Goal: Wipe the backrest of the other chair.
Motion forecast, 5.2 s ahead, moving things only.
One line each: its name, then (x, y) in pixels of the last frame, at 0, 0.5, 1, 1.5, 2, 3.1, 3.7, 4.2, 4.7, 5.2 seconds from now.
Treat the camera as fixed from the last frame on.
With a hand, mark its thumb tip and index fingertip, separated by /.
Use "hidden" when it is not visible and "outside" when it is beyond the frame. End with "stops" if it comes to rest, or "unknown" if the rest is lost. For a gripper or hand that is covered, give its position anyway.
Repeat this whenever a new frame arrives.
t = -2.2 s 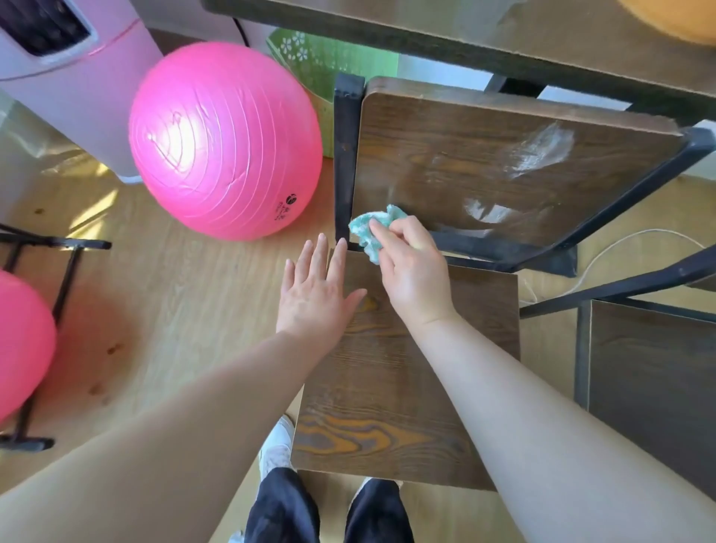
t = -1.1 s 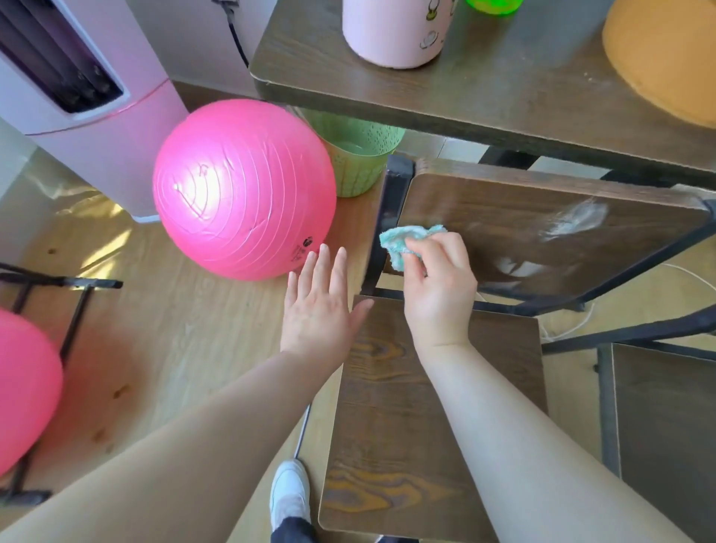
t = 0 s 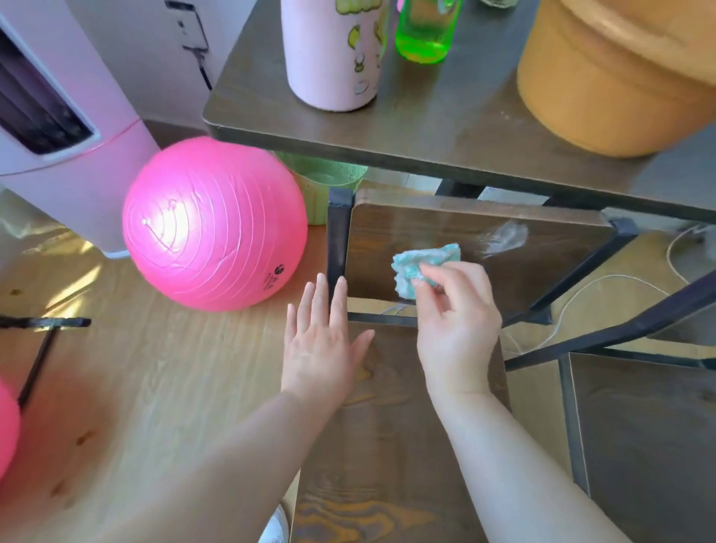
small light blue cloth: (421, 268) (411, 236) (396, 279) (398, 313) (466, 279) (425, 314) (511, 268) (513, 236) (457, 309) (509, 303)
left hand: (368, 324)/(335, 274) (366, 311)/(329, 266) (359, 325)/(324, 282) (365, 333)/(329, 289) (409, 322)/(361, 275) (414, 331)/(375, 289) (442, 319)/(408, 261) (428, 340)/(408, 285) (420, 363)/(401, 312) (432, 361)/(412, 300)
right hand: (425, 280)/(427, 270) (423, 244)/(421, 238) (406, 285)/(402, 283) (402, 320)/(400, 319) (471, 288)/(473, 279) (430, 318)/(429, 317) (518, 280)/(518, 269) (524, 243)/(517, 238) (466, 315)/(463, 316) (518, 313)/(511, 308)

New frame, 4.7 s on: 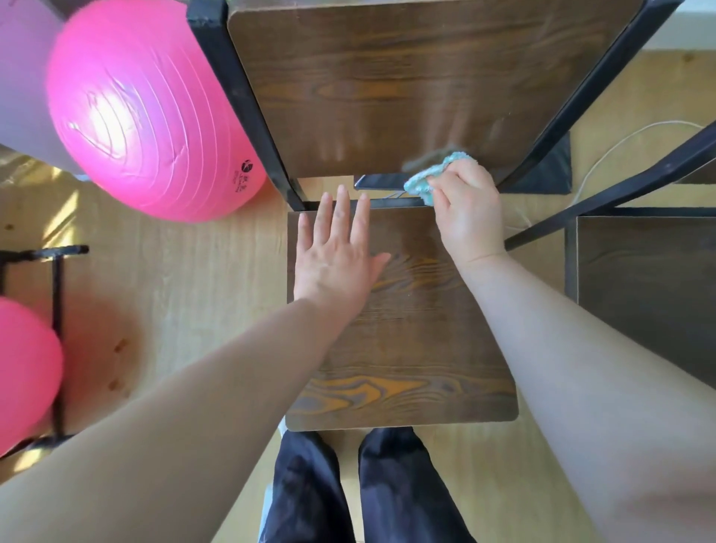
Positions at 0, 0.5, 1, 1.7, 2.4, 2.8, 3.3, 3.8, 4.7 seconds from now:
small light blue cloth: (431, 178) (482, 155) (558, 26) (453, 181) (597, 108) (651, 4) (554, 120) (496, 187) outside
left hand: (385, 246)/(358, 190) (388, 240)/(358, 169) (404, 231)/(370, 155) (393, 242)/(362, 187) (439, 206)/(409, 120) (530, 157)/(514, 48) (451, 242)/(436, 177) (418, 256)/(395, 200) (380, 173)/(346, 88)
right hand: (441, 184)/(439, 187) (490, 165)/(486, 161) (565, 40)/(566, 30) (464, 186)/(458, 191) (593, 123)/(605, 111) (645, 30)/(656, 8) (560, 124)/(556, 120) (501, 191)/(498, 195) (494, 15)/(490, 13)

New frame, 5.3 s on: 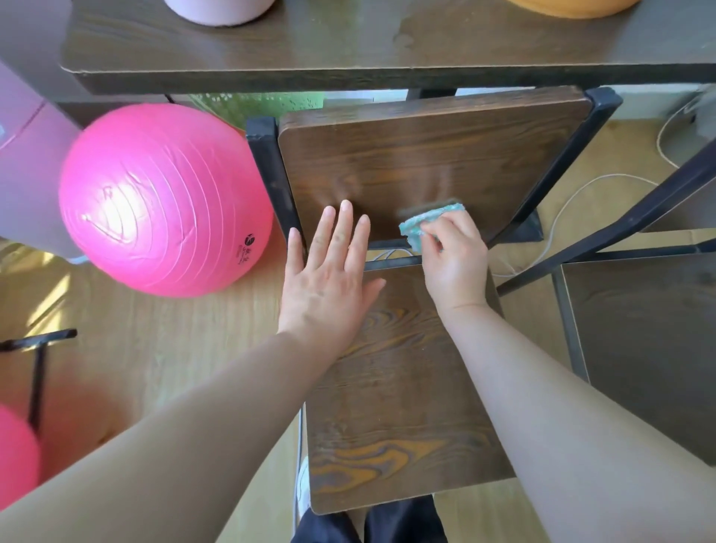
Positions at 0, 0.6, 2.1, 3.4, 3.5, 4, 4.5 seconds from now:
small light blue cloth: (426, 224) (489, 265) (415, 365) (446, 368) (446, 370) (442, 360) (436, 380)
left hand: (377, 275)/(356, 216) (381, 315)/(357, 254) (351, 369)/(329, 314) (383, 370)/(361, 319) (387, 373)/(367, 322) (395, 378)/(372, 326) (395, 386)/(373, 334)
right hand: (427, 231)/(428, 230) (499, 266)/(497, 262) (421, 360)/(423, 352) (449, 367)/(449, 353) (448, 371)/(456, 362) (438, 363)/(442, 364) (433, 378)/(445, 323)

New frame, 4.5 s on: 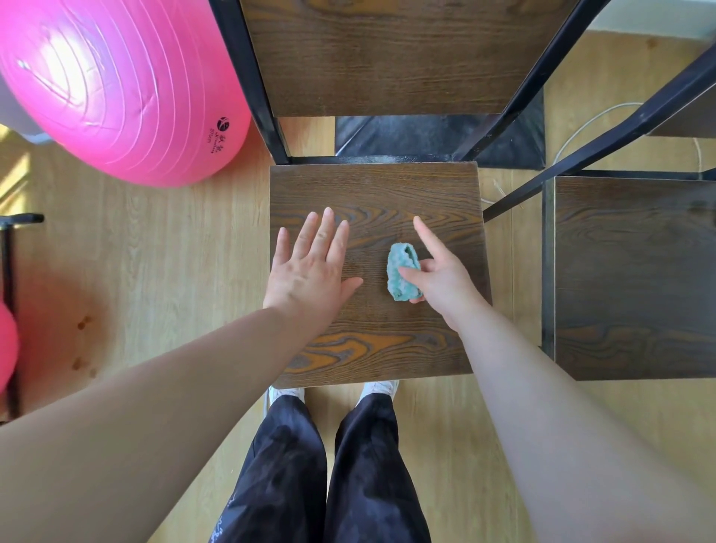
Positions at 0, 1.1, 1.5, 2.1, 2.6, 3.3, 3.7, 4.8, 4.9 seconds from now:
small light blue cloth: (403, 272) (454, 209) (408, 170) (268, 240) (410, 223) (330, 296) (427, 302) (303, 284) (357, 221)
left hand: (358, 269)/(340, 215) (335, 257)/(316, 206) (299, 234)/(276, 189) (259, 255)/(233, 214) (274, 273)/(254, 230) (273, 299)/(259, 258) (282, 320)/(272, 278) (238, 273)/(222, 223) (264, 228)/(247, 171)
right hand: (400, 270)/(420, 216) (467, 211)/(462, 190) (414, 174)/(417, 158) (284, 248)/(265, 242) (420, 229)/(412, 209) (341, 308)/(327, 293) (438, 312)/(428, 292) (312, 287)/(305, 264) (368, 225)/(364, 198)

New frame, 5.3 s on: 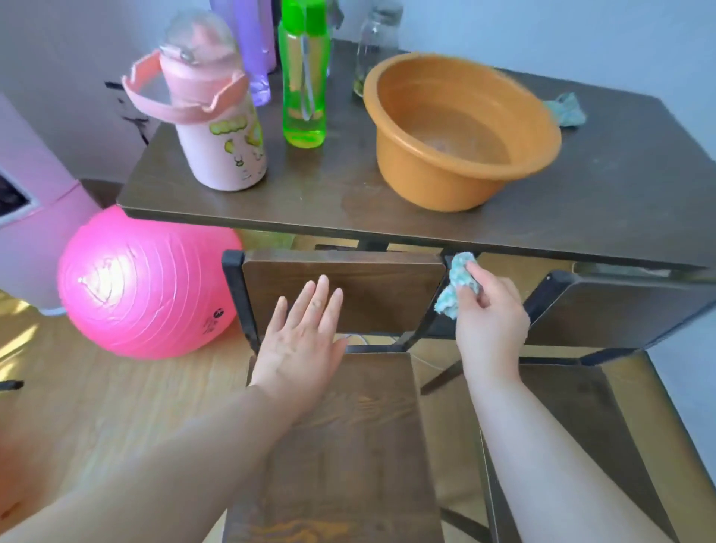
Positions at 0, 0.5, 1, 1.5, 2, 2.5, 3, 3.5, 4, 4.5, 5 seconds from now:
small light blue cloth: (458, 284) (437, 256) (363, 254) (229, 255) (384, 263) (437, 275) (307, 297) (321, 334) (400, 334) (302, 334) (239, 340)
left hand: (344, 331)/(334, 282) (354, 332)/(349, 283) (281, 349)/(274, 302) (217, 347)/(208, 303) (238, 355)/(230, 311) (252, 360)/(242, 319) (223, 355)/(213, 314) (239, 375)/(231, 334) (270, 382)/(263, 345) (228, 391)/(217, 356) (209, 413)/(197, 374)
right hand: (467, 282)/(474, 259) (441, 250)/(445, 232) (366, 250)/(366, 234) (237, 244)/(232, 230) (395, 261)/(379, 237) (433, 280)/(446, 260) (306, 298)/(311, 292) (323, 349)/(318, 340) (398, 345)/(400, 335) (302, 344)/(297, 335) (246, 352)/(237, 348)

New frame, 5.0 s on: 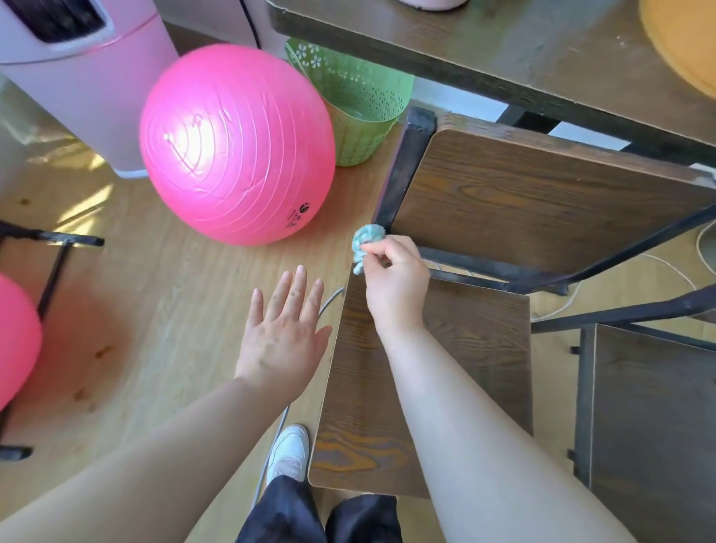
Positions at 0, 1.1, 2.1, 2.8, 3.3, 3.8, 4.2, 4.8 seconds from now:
small light blue cloth: (367, 244) (393, 213) (365, 270) (450, 310) (461, 300) (424, 288) (339, 294) (430, 305)
left hand: (328, 320)/(315, 273) (335, 287)/(321, 246) (320, 301)/(307, 264) (389, 340)/(376, 299) (402, 335)/(387, 296) (378, 327)/(360, 291) (327, 321)/(306, 289) (357, 324)/(340, 288)
right hand: (372, 260)/(364, 253) (399, 223)/(393, 214) (372, 273)/(366, 263) (453, 304)/(453, 304) (474, 299)/(462, 282) (437, 282)/(434, 266) (353, 289)/(341, 277) (440, 306)/(429, 283)

